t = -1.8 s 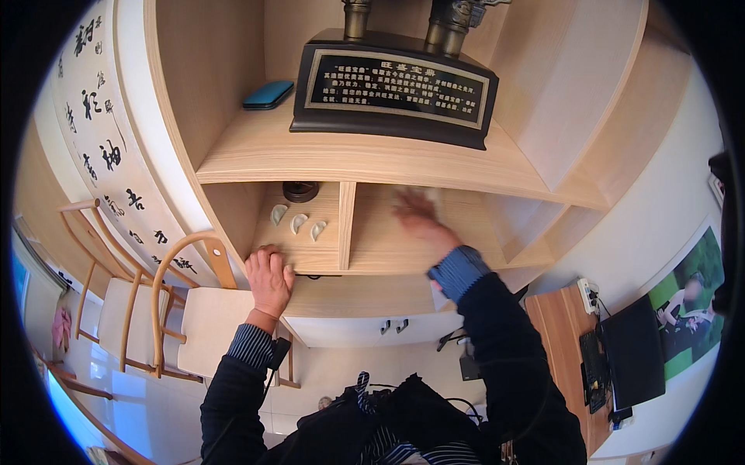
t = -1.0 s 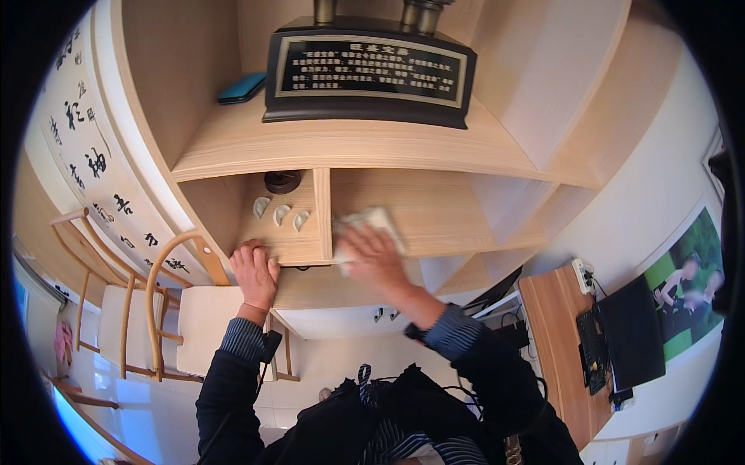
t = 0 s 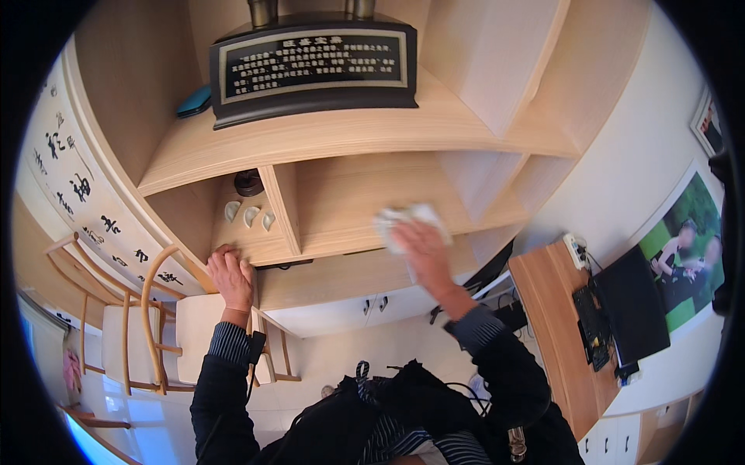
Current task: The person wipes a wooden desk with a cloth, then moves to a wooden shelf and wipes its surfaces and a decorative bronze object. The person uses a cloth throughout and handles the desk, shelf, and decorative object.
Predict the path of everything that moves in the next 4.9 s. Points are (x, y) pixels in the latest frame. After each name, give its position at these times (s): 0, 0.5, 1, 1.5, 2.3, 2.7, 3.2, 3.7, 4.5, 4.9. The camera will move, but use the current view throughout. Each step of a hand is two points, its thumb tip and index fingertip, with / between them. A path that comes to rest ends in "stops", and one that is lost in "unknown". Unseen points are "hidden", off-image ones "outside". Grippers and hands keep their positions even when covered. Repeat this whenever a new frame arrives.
white cleaning cloth: (412, 228) (473, 187) (447, 106) (456, 93) (456, 112) (456, 128) (192, 151) (446, 129) (213, 142) (208, 121)
left hand: (244, 259)/(237, 255) (246, 262)/(238, 255) (250, 263)/(241, 256) (254, 266)/(245, 260) (259, 266)/(249, 259) (266, 264)/(254, 257) (265, 265)/(253, 255) (260, 264)/(248, 255) (264, 264)/(251, 251) (266, 268)/(251, 250)
right hand: (408, 253)/(395, 233) (488, 221)/(489, 193) (427, 112)/(420, 93) (425, 92)/(424, 92) (425, 100)/(425, 92) (438, 149)/(435, 114) (174, 198)/(165, 153) (420, 164)/(419, 115) (190, 193)/(184, 144) (185, 160)/(195, 148)

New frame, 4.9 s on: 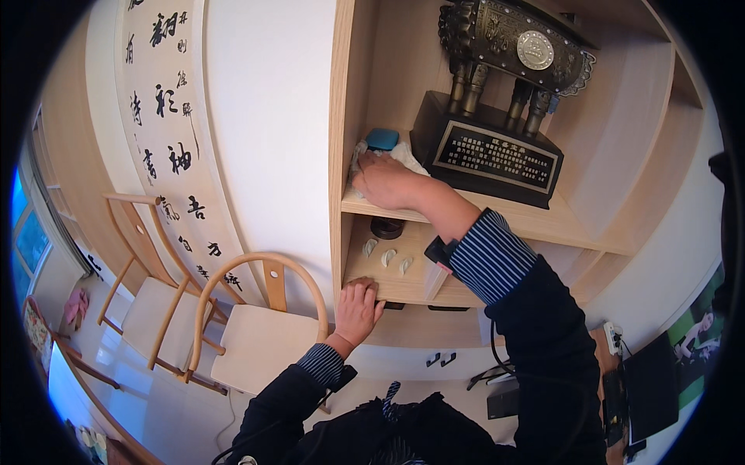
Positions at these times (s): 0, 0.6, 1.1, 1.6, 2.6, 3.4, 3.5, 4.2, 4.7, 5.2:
white cleaning cloth: (384, 164) (392, 171) (528, 248) (471, 280) (374, 287) (463, 333) (457, 336) (385, 337) (383, 337) (448, 339)
left hand: (382, 304)/(375, 285) (382, 306)/(376, 285) (379, 307)/(375, 285) (375, 308)/(373, 288) (339, 362)/(340, 360) (317, 394)/(316, 395) (307, 401)/(306, 401) (289, 408)/(287, 409) (292, 411)/(289, 412) (295, 403)/(291, 404)
right hand: (357, 189)/(358, 181) (360, 194)/(361, 169) (522, 274)/(516, 251) (460, 291)/(458, 272) (357, 302)/(350, 279) (457, 336)/(467, 322) (447, 335)/(459, 324) (385, 343)/(384, 328) (376, 346)/(378, 330) (449, 352)/(444, 336)

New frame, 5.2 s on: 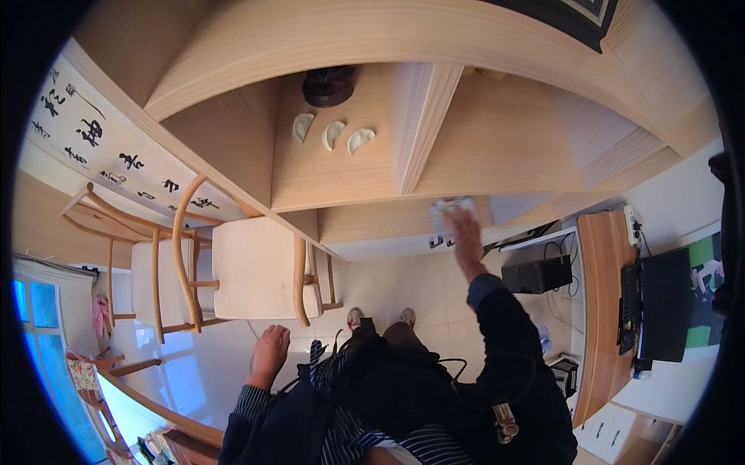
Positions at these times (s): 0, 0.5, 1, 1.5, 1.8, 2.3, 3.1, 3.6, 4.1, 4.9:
white cleaning cloth: (451, 215) (378, 231) (462, 215) (415, 262) (540, 131) (412, 267) (303, 34) hidden outside outside
left hand: (288, 333)/(285, 335) (304, 320)/(300, 321) (305, 321)/(301, 323) (313, 288)/(309, 288) (329, 257)/(327, 254) (303, 257)/(301, 253) (224, 105)/(198, 98) (272, 42)/(253, 57) (267, 45)/(251, 61) (255, 49)/(242, 66)
right hand: (453, 231)/(446, 212) (385, 246)/(376, 234) (459, 229)/(454, 216) (437, 265)/(422, 248) (546, 165)/(543, 142) (450, 266)/(435, 247) (331, 86)/(280, 40) unknown

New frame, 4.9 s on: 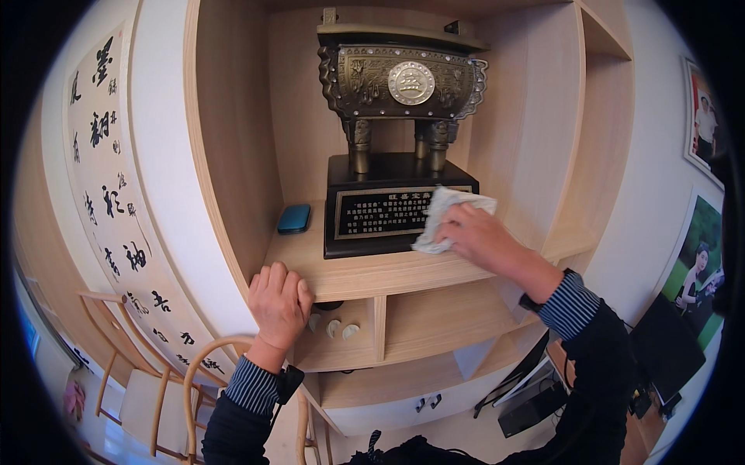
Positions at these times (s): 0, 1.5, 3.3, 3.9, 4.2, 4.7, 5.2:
white cleaning cloth: (452, 217) (437, 225) (431, 163) (423, 169) (434, 181) (469, 166) (433, 155)
left hand: (302, 280)/(295, 286) (296, 276)/(290, 284) (314, 293)/(308, 298) (321, 291)/(310, 298) (317, 296)/(310, 297) (311, 291)/(302, 300) (305, 291)/(300, 297)
right hand: (452, 244)/(442, 240) (436, 244)/(429, 238) (397, 164)/(402, 164) (392, 162)/(399, 161) (432, 184)/(426, 179) (468, 169)/(470, 166) (428, 155)/(424, 150)

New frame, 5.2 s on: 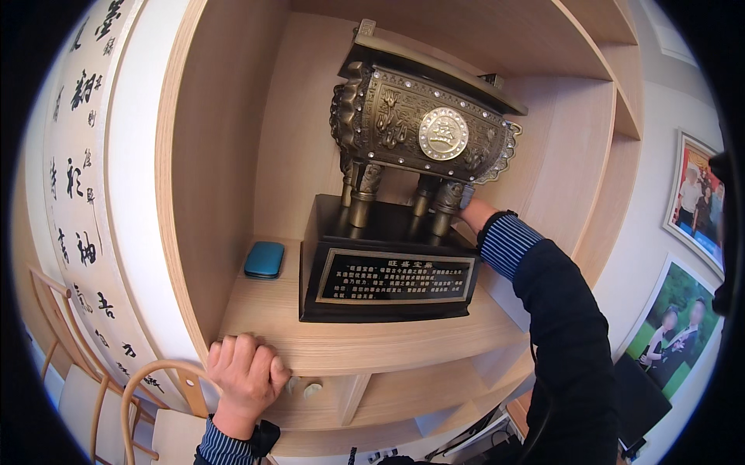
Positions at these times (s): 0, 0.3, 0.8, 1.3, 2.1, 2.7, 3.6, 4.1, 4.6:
white cleaning cloth: (425, 210) (405, 201) (464, 234) (444, 284) (164, 225) (331, 233) (277, 206) (336, 192) (337, 197)
left hand: (274, 353)/(266, 358) (277, 351)/(264, 358) (273, 349)/(261, 355) (312, 356)/(312, 337) (188, 271)/(177, 247) (314, 256)/(328, 236) (310, 202)/(307, 192) (293, 197)/(290, 191) (291, 192)/(289, 188)
right hand: (417, 208)/(413, 201) (420, 213)/(412, 204) (463, 239)/(463, 242) (480, 265)/(451, 260) (471, 333)/(455, 312) (463, 333)/(457, 322) (457, 341)/(452, 330) stops

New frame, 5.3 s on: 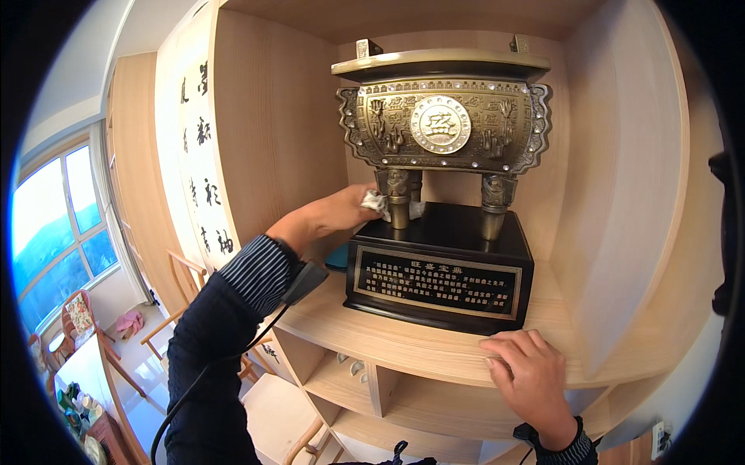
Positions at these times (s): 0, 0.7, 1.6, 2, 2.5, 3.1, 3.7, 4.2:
white cleaning cloth: (384, 205) (361, 218) (487, 260) (357, 261) (352, 300) (344, 269) (409, 303) (481, 286)
left hand: (384, 214)/(400, 201) (359, 228)/(375, 216) (489, 291)/(523, 266) (344, 292)/(369, 254) (321, 323)/(354, 296) (320, 293)/(339, 271) (406, 337)/(428, 304) (461, 330)/(481, 312)

